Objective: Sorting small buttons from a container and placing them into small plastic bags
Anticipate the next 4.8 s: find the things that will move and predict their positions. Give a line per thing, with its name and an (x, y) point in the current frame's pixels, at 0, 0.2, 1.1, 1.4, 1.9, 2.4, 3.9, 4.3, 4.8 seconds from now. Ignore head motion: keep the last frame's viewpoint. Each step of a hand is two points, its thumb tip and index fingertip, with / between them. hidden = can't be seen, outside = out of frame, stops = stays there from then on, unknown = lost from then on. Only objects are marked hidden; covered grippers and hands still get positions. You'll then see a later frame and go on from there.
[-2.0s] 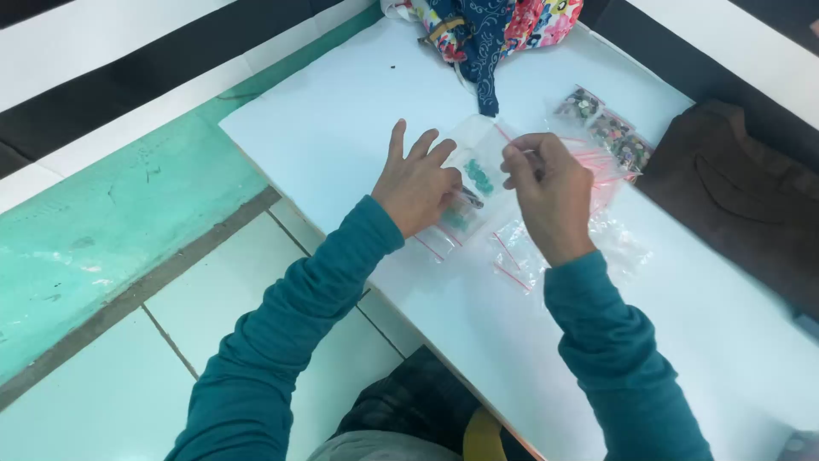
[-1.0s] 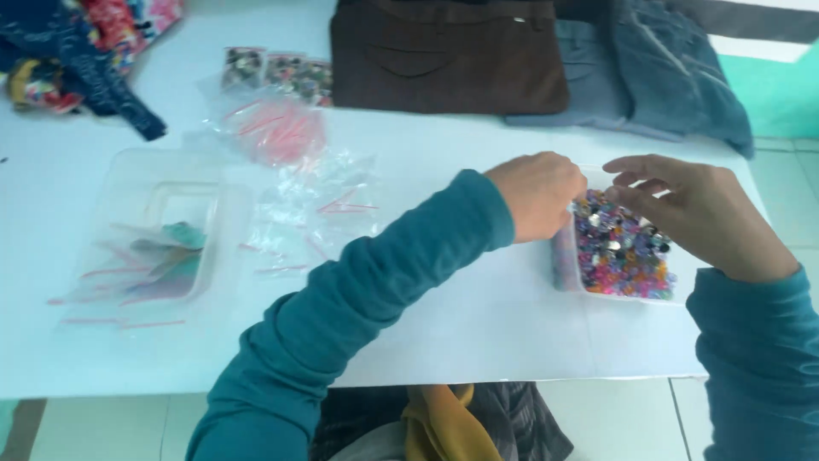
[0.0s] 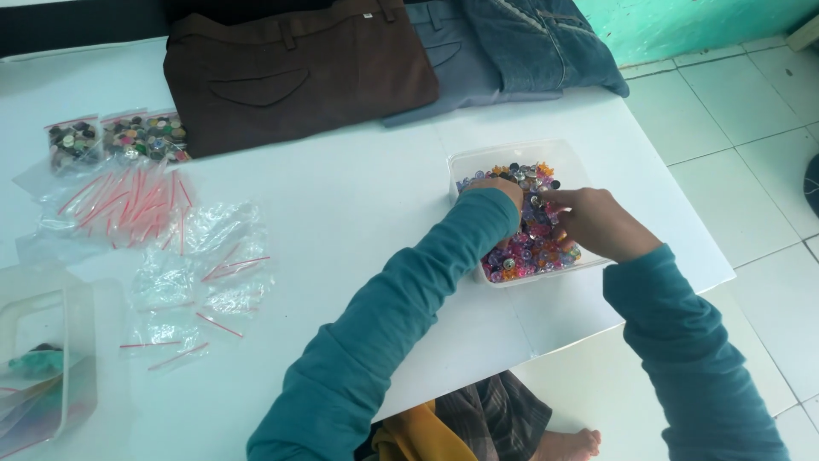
left hand: (507, 233)/(503, 204) (506, 237)/(507, 198) (518, 214)/(522, 214) (521, 208)/(525, 204) (367, 267)/(362, 263) (353, 278)/(348, 265) (505, 233)/(507, 242) (479, 214)/(473, 223) (340, 253)/(338, 244)
right hand: (563, 218)/(544, 200) (550, 211)/(528, 188) (548, 244)/(535, 227) (549, 236)/(540, 219) (396, 272)/(383, 264) (369, 269)/(355, 258) (534, 228)/(539, 221) (526, 211)/(523, 209) (360, 241)/(361, 243)

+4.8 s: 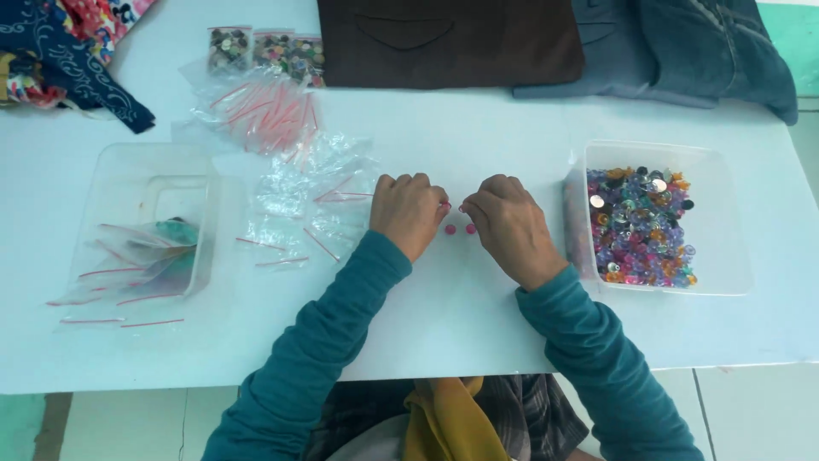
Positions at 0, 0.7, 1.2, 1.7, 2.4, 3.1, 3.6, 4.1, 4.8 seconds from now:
pink button: hidden hidden hidden hidden (524, 208) (450, 258) stops
pink button: hidden hidden hidden hidden (599, 225) (469, 256) stops
left hand: (443, 210)/(441, 201) (447, 211)/(449, 194) (602, 220)/(601, 217) (613, 234)/(608, 237) (525, 214)/(522, 208) (451, 263)/(447, 249) (574, 242)/(566, 231) (610, 235)/(612, 240) (619, 230)/(604, 224)
right hand: (470, 203)/(470, 205) (476, 201)/(474, 200) (652, 229)/(652, 214) (642, 238)/(632, 220) (598, 233)/(607, 217) (468, 259)/(465, 249) (603, 265)/(601, 249) (647, 259)/(636, 239) (644, 245)/(645, 235)

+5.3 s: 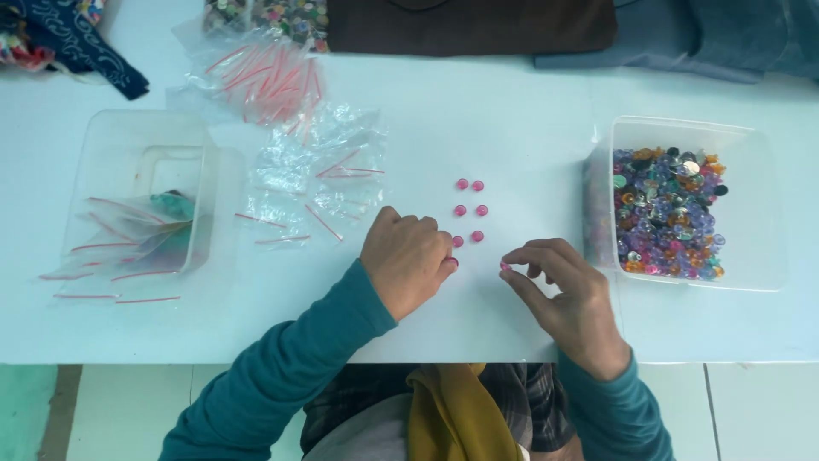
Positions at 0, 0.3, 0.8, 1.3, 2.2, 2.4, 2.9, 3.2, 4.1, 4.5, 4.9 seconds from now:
small clear zip bag with red seal: hidden hidden hidden hidden hidden hidden hidden (350, 172) (350, 172) (330, 158) (326, 155)
pink button: (504, 268) (478, 267) stops
left hand: (452, 263)/(439, 261) (454, 270)/(441, 261) (468, 266)/(446, 254) (644, 228)/(637, 228) (657, 211)/(631, 234) (654, 214)/(639, 232) (491, 145)/(489, 142) (469, 163)/(462, 162) (361, 153)/(364, 145) (305, 169)/(308, 161) (295, 169)/(299, 162)
right hand: (504, 273)/(504, 260) (484, 273)/(480, 261) (489, 282)/(487, 265) (667, 253)/(655, 250) (649, 238)/(656, 245) (662, 232)/(662, 239) (548, 175)/(547, 161) (494, 164)/(489, 155) (431, 154)/(425, 142) (366, 162)/(348, 140) (364, 150)/(355, 149)

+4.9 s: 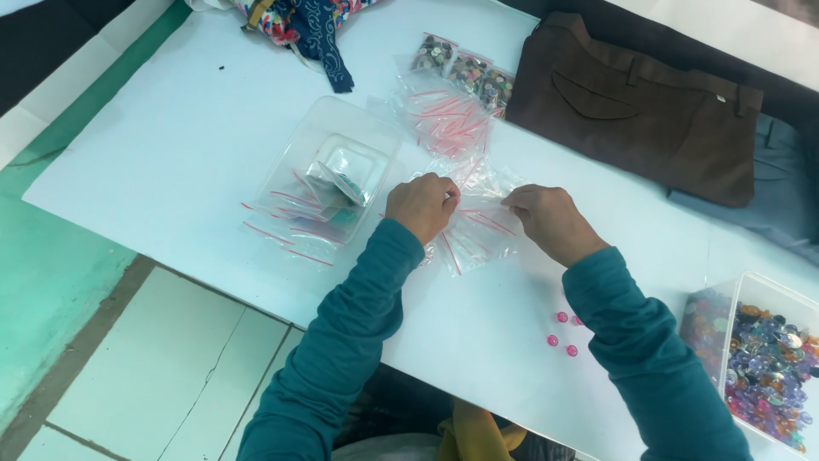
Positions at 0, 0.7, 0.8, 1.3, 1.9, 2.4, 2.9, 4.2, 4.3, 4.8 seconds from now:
small clear zip bag with red seal: (479, 199) (614, 222) (626, 215) (594, 244) (593, 253) (581, 241) (584, 247) (577, 253) stops
pink button: (591, 274) (591, 274) (591, 274) (591, 274) (591, 274) (591, 274) (591, 274) (604, 264) (605, 263) hidden
pink button: hidden hidden (592, 251) (592, 251) (592, 251) (592, 251) (592, 251) (583, 264) (582, 265) hidden
left hand: (453, 200)/(453, 195) (618, 222)/(625, 216) (622, 223)/(622, 214) (581, 248)/(575, 239) (587, 276)/(602, 233) (591, 267)/(600, 218) (589, 270)/(601, 224) (584, 279)/(598, 232) stops
right hand: (515, 208)/(504, 203) (635, 268)/(624, 255) (649, 266)/(649, 245) (592, 259)/(612, 244) (592, 265)/(596, 265) (652, 254)/(645, 241) (595, 254)/(597, 243) (607, 262)/(612, 245) (604, 263)/(610, 245) (598, 272)/(608, 256)

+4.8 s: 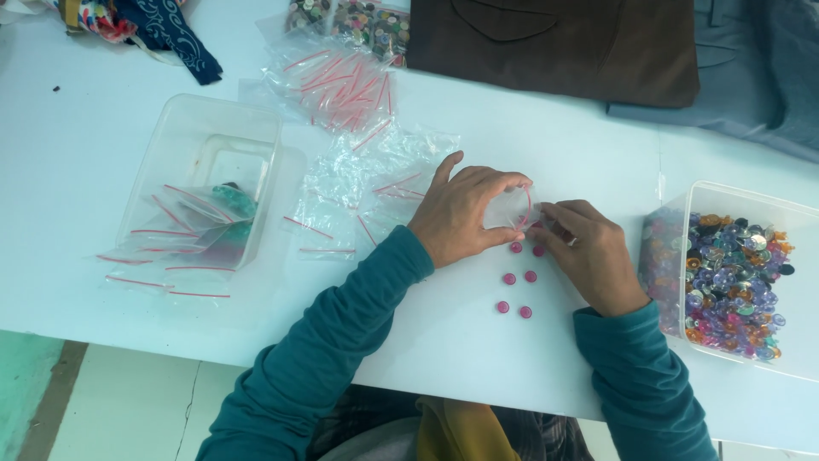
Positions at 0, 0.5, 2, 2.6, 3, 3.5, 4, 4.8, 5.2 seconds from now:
small clear zip bag with red seal: (512, 209) (513, 211) (509, 202) (512, 206) (513, 214) (512, 217) (509, 205) (523, 236) (521, 235)
pink button: (516, 247) (516, 247) (516, 247) (516, 246) (545, 217) (531, 226) hidden hidden hidden
pink button: (537, 251) (537, 251) (537, 251) (546, 234) (553, 221) hidden hidden hidden hidden
pink button: (508, 278) (508, 278) (508, 278) (508, 278) (508, 278) (508, 278) (508, 278) (547, 242) (551, 245)
pink button: (530, 275) (530, 275) (530, 275) (530, 275) (530, 275) (530, 275) (530, 275) (556, 244) (559, 247)
left hand: (519, 237)/(525, 181) (521, 239)/(525, 182) (517, 232)/(520, 180) (517, 235)/(521, 179) (523, 243)/(527, 187) (524, 246)/(529, 192) (519, 237)/(522, 185) (533, 266)/(542, 215) (530, 265)/(539, 213)
right hand: (534, 228)/(542, 207) (521, 227)/(522, 215) (543, 250)/(542, 220) (519, 251)/(515, 237) (544, 225)/(547, 207) (536, 228)/(535, 210) (526, 288)/(518, 255) (543, 252)/(544, 229) (541, 255)/(541, 226)

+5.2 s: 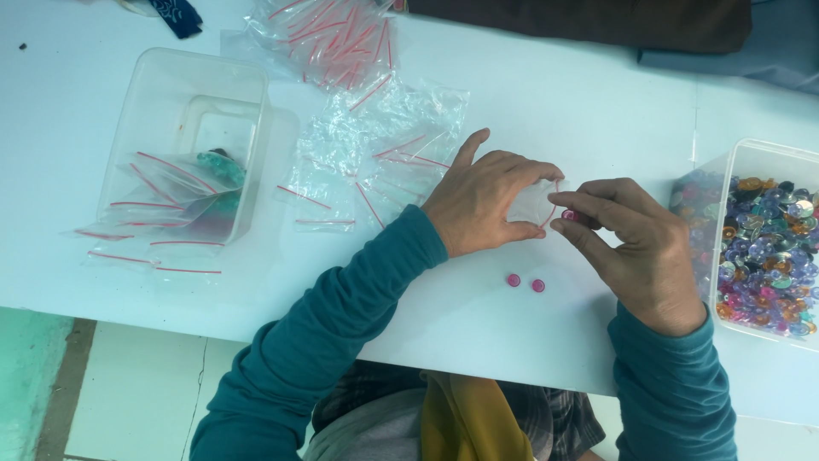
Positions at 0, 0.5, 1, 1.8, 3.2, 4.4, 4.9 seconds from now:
small clear zip bag with red seal: (535, 205) (529, 186) (530, 186) (531, 197) (557, 202) (580, 184) (584, 173)
pink button: (513, 279) (513, 279) (526, 255) (554, 204) hidden hidden hidden
pink button: (537, 284) (537, 284) (546, 259) (563, 208) hidden hidden hidden
left hand: (544, 237)/(555, 180) (538, 222)/(546, 161) (537, 222)/(546, 165) (540, 226)/(551, 171) (535, 236)/(552, 190) (560, 224)/(555, 209) (558, 196)/(558, 196)
right hand: (557, 227)/(558, 195) (557, 277)/(548, 241) (493, 296)/(483, 286) (554, 216)/(554, 189) (587, 198)/(593, 183) (563, 199)/(566, 203) (572, 197)/(575, 196)

